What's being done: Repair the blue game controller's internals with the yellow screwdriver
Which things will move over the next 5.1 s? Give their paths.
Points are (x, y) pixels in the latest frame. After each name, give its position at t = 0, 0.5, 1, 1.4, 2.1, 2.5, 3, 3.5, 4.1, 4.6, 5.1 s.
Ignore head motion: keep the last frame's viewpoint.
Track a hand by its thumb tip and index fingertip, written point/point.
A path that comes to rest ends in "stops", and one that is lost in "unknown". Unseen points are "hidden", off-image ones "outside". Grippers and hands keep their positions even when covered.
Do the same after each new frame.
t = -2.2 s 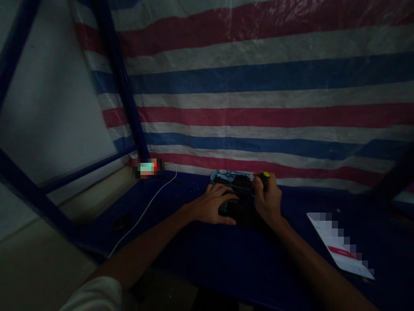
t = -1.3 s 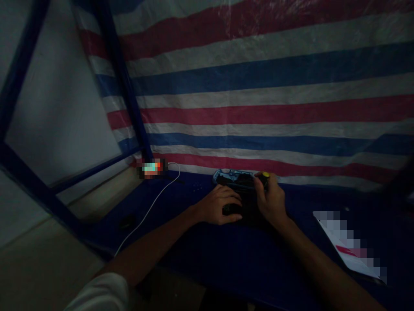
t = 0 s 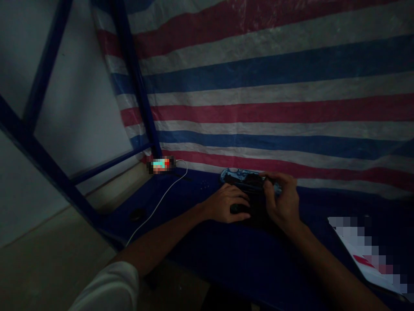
left hand: (250, 218)/(250, 209) (250, 218)/(250, 210) (250, 218)/(250, 210) (250, 218)/(250, 210) (259, 210)/(257, 203) (253, 206)/(257, 207) (259, 211)/(257, 209) (259, 210)/(261, 210) (259, 204)/(263, 209) (260, 204)/(261, 203) (262, 205)/(264, 202)
right hand: (265, 183)/(266, 176) (269, 180)/(270, 173) (267, 183)/(262, 172) (266, 182)/(261, 172) (273, 181)/(272, 173) (271, 182)/(270, 170) (266, 181)/(266, 173) (264, 180)/(268, 170) (268, 181)/(266, 171) (265, 183)/(270, 173) (264, 180)/(264, 168)

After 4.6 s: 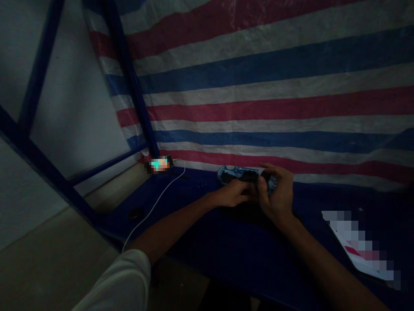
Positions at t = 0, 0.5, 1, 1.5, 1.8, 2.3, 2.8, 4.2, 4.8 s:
black and yellow screwdriver: (263, 178) (260, 179) (254, 176) (261, 176) (270, 174) (277, 174) (275, 174) (262, 178) (252, 182)
left hand: (255, 200)/(257, 199) (257, 201)/(259, 197) (257, 198)/(253, 194) (253, 200)/(254, 198) (253, 202)/(254, 200) (206, 181)/(209, 181) (197, 190)/(200, 190) (239, 203)/(243, 200) (241, 207)/(243, 203)
right hand: (259, 178)/(263, 169) (257, 176)/(257, 165) (253, 177)/(254, 165) (257, 175)/(263, 164) (263, 174)/(272, 164) (270, 173)/(280, 163) (267, 174)/(276, 164) (257, 180)/(264, 168) (249, 183)/(251, 170)

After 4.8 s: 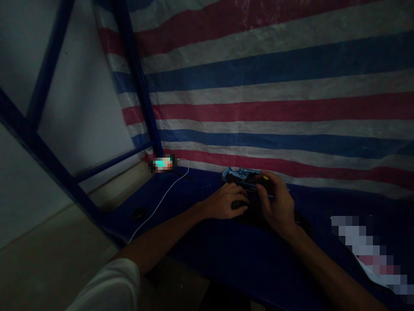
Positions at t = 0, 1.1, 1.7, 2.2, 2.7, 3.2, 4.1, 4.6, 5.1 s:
black and yellow screwdriver: (261, 184) (255, 186) (252, 184) (249, 182) (254, 185) (256, 185) (257, 184) (257, 181) (251, 182)
left hand: (248, 209)/(249, 206) (251, 203)/(255, 204) (251, 203)/(250, 201) (253, 202)/(255, 198) (254, 201)/(255, 204) (255, 201)/(252, 202) (257, 204)/(250, 202) (250, 201)/(254, 199) (253, 202)/(248, 200)
right hand: (258, 185)/(260, 172) (260, 184)/(254, 170) (253, 184)/(254, 170) (251, 186)/(250, 172) (253, 187)/(256, 173) (253, 186)/(252, 170) (253, 186)/(251, 170) (252, 185)/(257, 169) (249, 187)/(253, 173)

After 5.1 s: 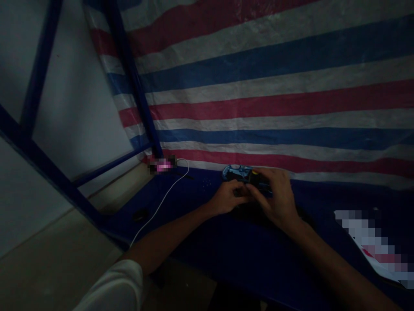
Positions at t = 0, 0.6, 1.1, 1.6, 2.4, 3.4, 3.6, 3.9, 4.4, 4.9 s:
black and yellow screwdriver: (252, 179) (256, 178) (267, 178) (275, 176) (278, 176) (278, 173) (279, 172) (273, 173) (267, 172) (255, 173)
left hand: (255, 199)/(249, 197) (249, 194)/(251, 194) (250, 203)/(252, 199) (253, 209)/(250, 207) (212, 182)/(213, 183) (214, 174)/(215, 175) (235, 185)/(238, 185) (249, 203)/(253, 197) stops
right hand: (249, 184)/(253, 169) (253, 181)/(255, 167) (263, 177)/(267, 165) (268, 175)/(276, 163) (269, 176)/(278, 163) (271, 173)/(279, 160) (271, 172)/(279, 159) (268, 173)/(275, 162) (264, 172)/(267, 162) (250, 170)/(251, 161)

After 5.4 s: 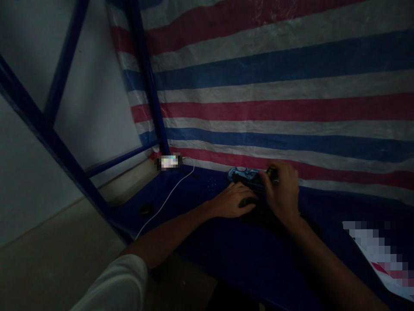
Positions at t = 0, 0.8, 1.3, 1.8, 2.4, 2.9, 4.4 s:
black and yellow screwdriver: (268, 177) (276, 176) (274, 176) (269, 176) (277, 175) (270, 174) (278, 176)
left hand: (255, 207)/(257, 201) (256, 208)/(259, 202) (263, 196)/(268, 195) (262, 195)/(264, 193) (268, 194)/(264, 192) (254, 191)/(259, 193) (256, 197)/(260, 197)
right hand: (261, 172)/(265, 165) (273, 173)/(272, 166) (273, 174)/(271, 166) (268, 174)/(266, 165) (269, 171)/(277, 156) (268, 176)/(269, 161) (269, 179)/(284, 165)

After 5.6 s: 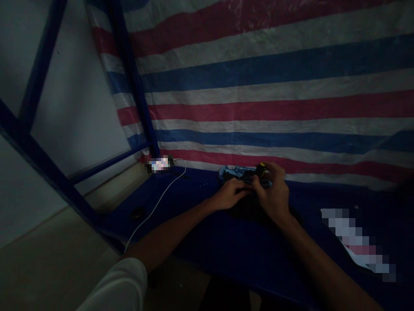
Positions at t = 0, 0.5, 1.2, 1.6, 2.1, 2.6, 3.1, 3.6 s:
left hand: (248, 192)/(254, 191) (250, 191)/(255, 191) (251, 190)/(257, 190) (251, 191)/(253, 190) (254, 191)/(256, 189) (256, 191)/(250, 189) stops
right hand: (254, 176)/(263, 163) (255, 176)/(263, 162) (255, 173)/(259, 161) (250, 174)/(253, 161) (252, 173)/(253, 160) (249, 174)/(252, 162) (251, 174)/(254, 157) (252, 172)/(259, 159)

